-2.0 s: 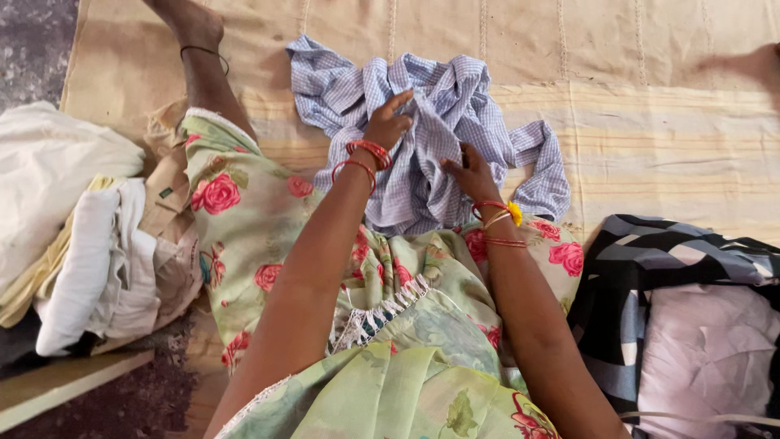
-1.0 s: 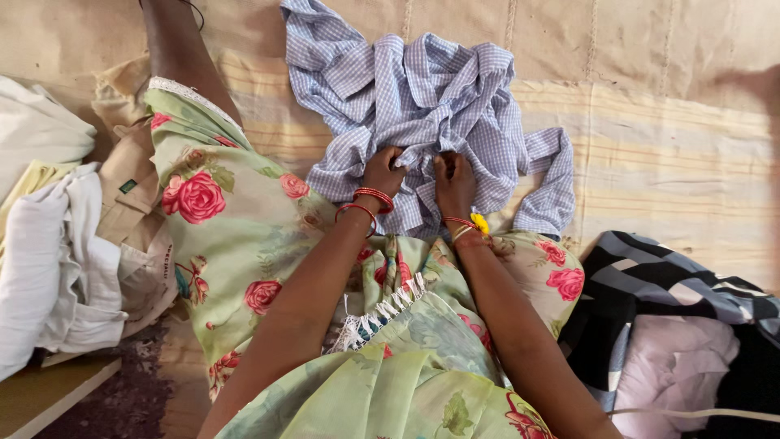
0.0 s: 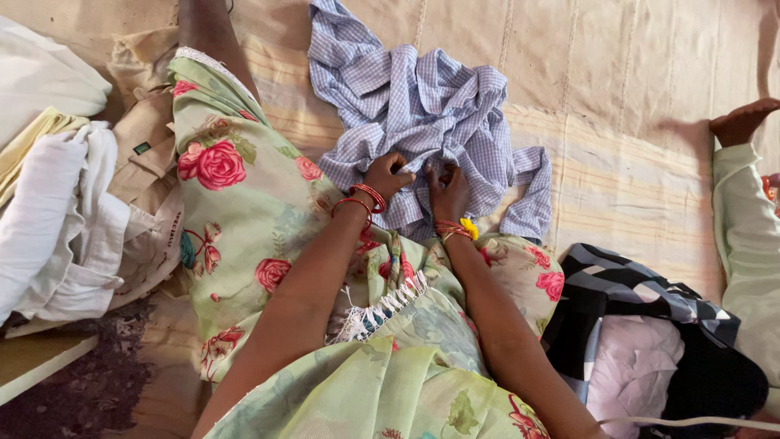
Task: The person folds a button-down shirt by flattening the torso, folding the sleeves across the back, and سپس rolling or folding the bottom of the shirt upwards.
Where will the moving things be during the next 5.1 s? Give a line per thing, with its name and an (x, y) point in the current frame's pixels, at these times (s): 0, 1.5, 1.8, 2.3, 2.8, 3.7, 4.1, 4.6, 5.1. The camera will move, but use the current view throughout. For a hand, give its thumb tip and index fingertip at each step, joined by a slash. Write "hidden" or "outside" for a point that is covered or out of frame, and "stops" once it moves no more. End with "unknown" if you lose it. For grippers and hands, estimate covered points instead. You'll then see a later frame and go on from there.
left hand: (413, 176)/(403, 171) (396, 165)/(393, 165) (404, 177)/(400, 173) (403, 174)/(399, 174) (403, 178)/(400, 176) (398, 175)/(395, 176) (398, 176)/(393, 178) (401, 181)/(394, 180) (394, 177)/(390, 180)
right hand: (429, 170)/(445, 169) (440, 175)/(432, 186) (421, 174)/(414, 188) (405, 183)/(406, 190) (407, 182)/(407, 190) (407, 180)/(405, 183) (406, 183)/(408, 185) (403, 183)/(409, 183) (399, 186)/(404, 184)

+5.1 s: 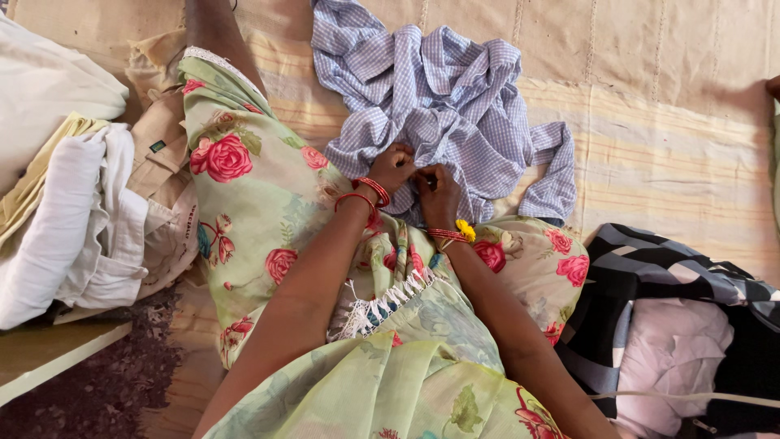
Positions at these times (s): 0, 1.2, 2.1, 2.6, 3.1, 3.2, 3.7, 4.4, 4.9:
blue checked button-down shirt: (429, 119) (431, 124) (441, 142) (435, 156) (424, 154) (421, 154) (424, 154) (436, 164) (450, 163)
left hand: (414, 166)/(411, 169) (424, 176)/(421, 184) (395, 161)/(392, 155) (424, 256)/(426, 250) (380, 302)/(385, 298) (386, 297)/(391, 295) (393, 301)/(400, 292) (404, 80)/(387, 44) (341, 62)/(337, 55)
right hand: (418, 175)/(423, 173) (435, 185)/(434, 156) (490, 168)/(492, 157) (451, 194)/(473, 168) (449, 198)/(473, 166) (447, 197)/(472, 165) (447, 197)/(470, 166) (490, 133)/(529, 113) (581, 175)/(590, 170)

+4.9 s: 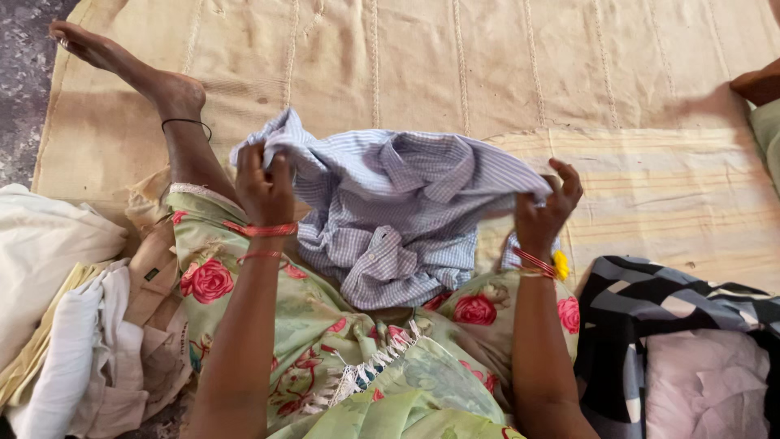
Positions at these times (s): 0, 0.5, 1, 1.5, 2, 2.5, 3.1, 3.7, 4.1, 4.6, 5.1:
blue checked button-down shirt: (396, 213) (398, 251) (398, 212) (394, 185) (394, 198) (641, 114) (433, 163) (418, 152) stops
left hand: (277, 159)/(272, 154) (355, 283)/(338, 249) (358, 206)/(343, 192) (353, 168)/(343, 158) (352, 209)/(330, 181) (390, 25)/(391, 13) (309, 186)/(266, 175) (290, 227)/(278, 218) (299, 237)/(305, 226) (299, 231)/(303, 222) (294, 234)/(286, 219)
right hand: (528, 192)/(534, 186) (425, 278)/(440, 245) (430, 200)/(431, 189) (425, 169)/(429, 159) (432, 219)/(442, 195) (720, 192)/outside (357, 296)/(349, 276) (468, 233)/(468, 225) (545, 191)/(554, 191) (465, 163)/(456, 114) (462, 237)/(461, 217)

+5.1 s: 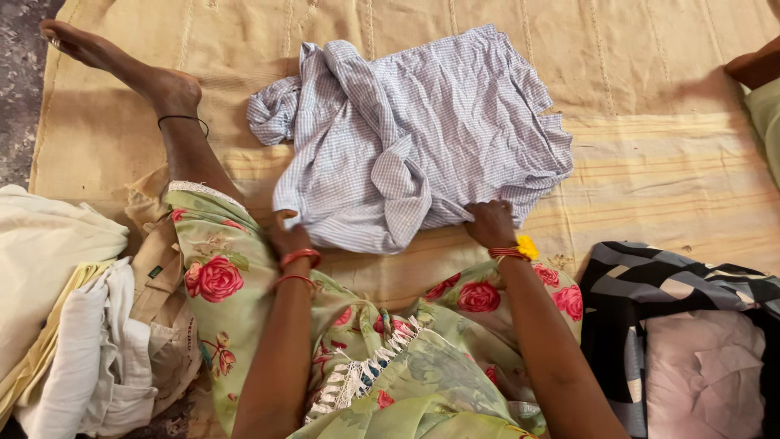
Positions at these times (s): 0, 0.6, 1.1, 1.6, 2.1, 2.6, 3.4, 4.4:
blue checked button-down shirt: (420, 140) (420, 142) (410, 154) (412, 138) (461, 66) (401, 156) (413, 148) (402, 149)
left hand: (295, 224)/(287, 209) (334, 229)/(319, 213) (298, 194)/(286, 208) (270, 170)/(266, 162) (212, 57)/(213, 42) (271, 225)/(261, 227) (323, 206)/(302, 207) (301, 229)/(297, 228)
right hand: (466, 224)/(464, 204) (526, 202)/(537, 186) (520, 243)/(523, 237) (546, 175)/(559, 170) (710, 159)/(727, 134) (547, 217)/(561, 211) (575, 217)/(589, 217) (402, 120)/(405, 102)

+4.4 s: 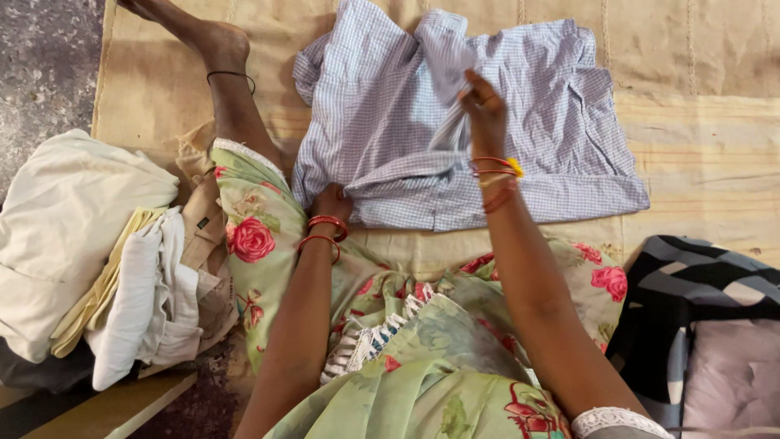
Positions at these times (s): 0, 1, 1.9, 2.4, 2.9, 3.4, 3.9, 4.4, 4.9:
blue checked button-down shirt: (457, 128) (460, 140) (454, 143) (455, 143) (454, 143) (453, 144) (452, 144) (457, 139) (458, 137)
right hand: (461, 96)/(466, 76) (512, 213)/(512, 199) (547, 209)/(549, 216) (539, 213)/(548, 217) (530, 224)/(545, 217) (529, 224)/(545, 218) (530, 222)/(545, 217) (514, 211)/(524, 211) (478, 223)/(476, 225)

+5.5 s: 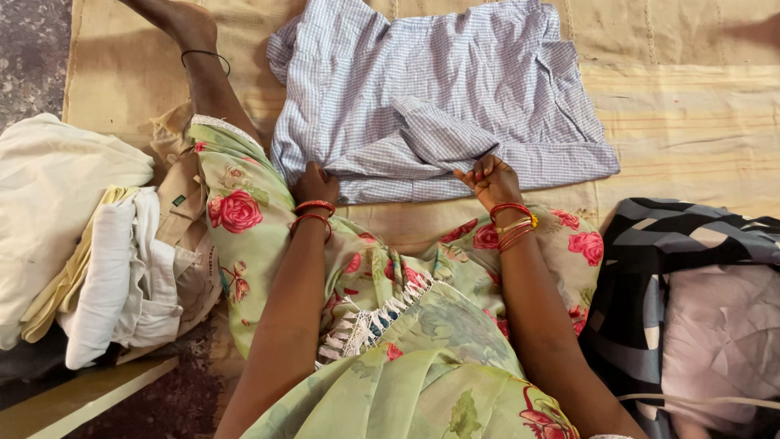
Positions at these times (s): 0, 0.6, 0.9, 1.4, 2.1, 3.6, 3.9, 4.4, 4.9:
right hand: (478, 170)/(488, 172) (486, 169)/(498, 168) (486, 172)/(499, 169) (487, 174)/(499, 169) (487, 173)/(500, 170) (515, 151)/(501, 165) (514, 151)/(501, 166) (518, 146)/(495, 130) (455, 136)/(455, 112)

